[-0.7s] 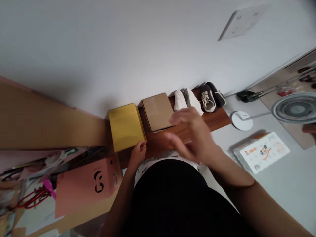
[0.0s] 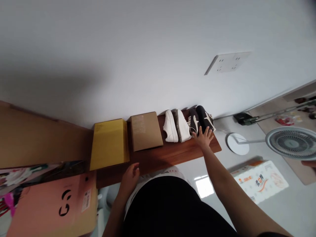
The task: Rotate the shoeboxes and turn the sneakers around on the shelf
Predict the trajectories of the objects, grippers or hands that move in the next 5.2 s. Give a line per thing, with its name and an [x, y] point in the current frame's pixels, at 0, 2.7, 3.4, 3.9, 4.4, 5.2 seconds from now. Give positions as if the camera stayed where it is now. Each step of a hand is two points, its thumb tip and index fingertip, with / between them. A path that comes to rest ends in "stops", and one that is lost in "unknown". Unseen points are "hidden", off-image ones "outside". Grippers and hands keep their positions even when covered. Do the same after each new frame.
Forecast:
yellow shoebox: [110, 144] [110, 146] [96, 150] [101, 150] [112, 146] [104, 147]
left hand: [137, 170]/[139, 165] [91, 154]/[96, 150] [93, 162]/[90, 153] [99, 160]/[95, 151] [100, 154]/[106, 153] [96, 160]/[98, 156]
right hand: [193, 133]/[200, 127] [114, 148]/[121, 145] [98, 163]/[109, 149] [102, 160]/[111, 150] [113, 158]/[128, 143] [116, 152]/[121, 148]

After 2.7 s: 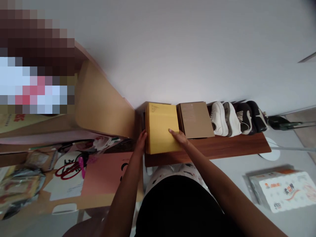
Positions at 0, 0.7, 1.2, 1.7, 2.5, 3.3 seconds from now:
yellow shoebox: [162, 128] [155, 130] [159, 130] [165, 129] [160, 128] [161, 127]
left hand: [147, 133]/[146, 130] [153, 139]/[146, 132] [157, 139]/[150, 131] [151, 134]/[153, 135] [151, 138]/[149, 136] [153, 136]/[149, 132]
right hand: [169, 131]/[170, 129] [161, 141]/[163, 131] [165, 139]/[165, 132] [174, 139]/[180, 128] [175, 134]/[174, 131] [175, 131]/[173, 135]

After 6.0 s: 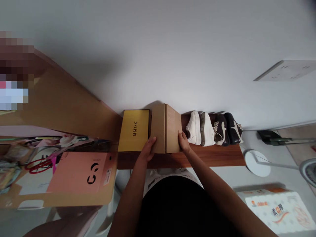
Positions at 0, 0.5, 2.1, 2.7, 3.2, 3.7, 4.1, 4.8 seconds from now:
brown cardboard shoebox: [166, 128] [164, 130] [174, 134] [169, 129] [168, 129] [168, 127] stops
left hand: [155, 136]/[158, 136] [162, 140]/[157, 134] [160, 140]/[160, 140] [157, 134]/[154, 133] [157, 133]/[155, 132] [157, 131]/[155, 129] [157, 130]/[153, 129] [194, 141]/[191, 138]
right hand: [179, 131]/[178, 131] [171, 138]/[170, 134] [187, 142]/[189, 134] [182, 135]/[178, 133] [178, 134]/[176, 132] [177, 132]/[176, 129] [179, 131]/[179, 128] [206, 145]/[207, 142]

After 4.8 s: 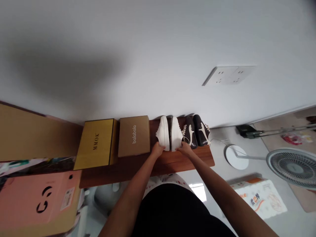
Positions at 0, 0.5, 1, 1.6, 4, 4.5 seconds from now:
left hand: [165, 148]/[163, 144] [164, 147]/[163, 144] [164, 146]/[163, 145] [164, 146]/[164, 145] [194, 143]/[193, 141] [173, 148]/[173, 142]
right hand: [176, 150]/[178, 147] [176, 148]/[180, 148] [172, 147]/[173, 145] [170, 145]/[170, 145] [198, 141]/[198, 140] [187, 145]/[187, 141]

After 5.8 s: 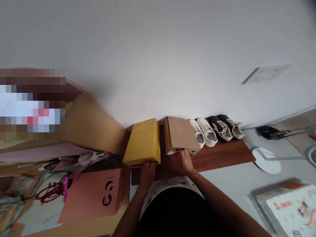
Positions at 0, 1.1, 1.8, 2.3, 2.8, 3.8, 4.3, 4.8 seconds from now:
yellow shoebox: [143, 142] [149, 139] [149, 139] [149, 139] [149, 139] [145, 141] stops
black sneaker with cream laces: [232, 127] [232, 127] [232, 123] [237, 122] [234, 128] stops
left hand: [154, 167]/[156, 166] [204, 140]/[203, 139] [227, 141]/[227, 136] [229, 133]/[226, 132] [215, 149]/[214, 147] [136, 157]/[133, 150] [135, 147]/[131, 146] [137, 146]/[133, 145]

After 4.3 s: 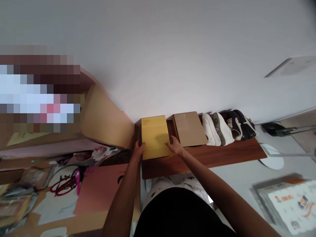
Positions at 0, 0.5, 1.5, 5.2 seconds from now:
right hand: [165, 143]/[170, 136] [164, 140]/[171, 137] [162, 143]/[162, 140] [197, 132]/[198, 131]

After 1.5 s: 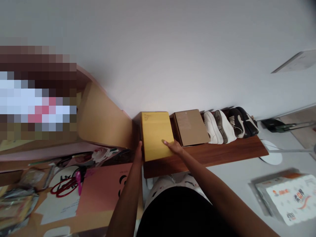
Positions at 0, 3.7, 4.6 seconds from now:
right hand: [163, 142]/[164, 139] [199, 130]/[199, 129] unknown

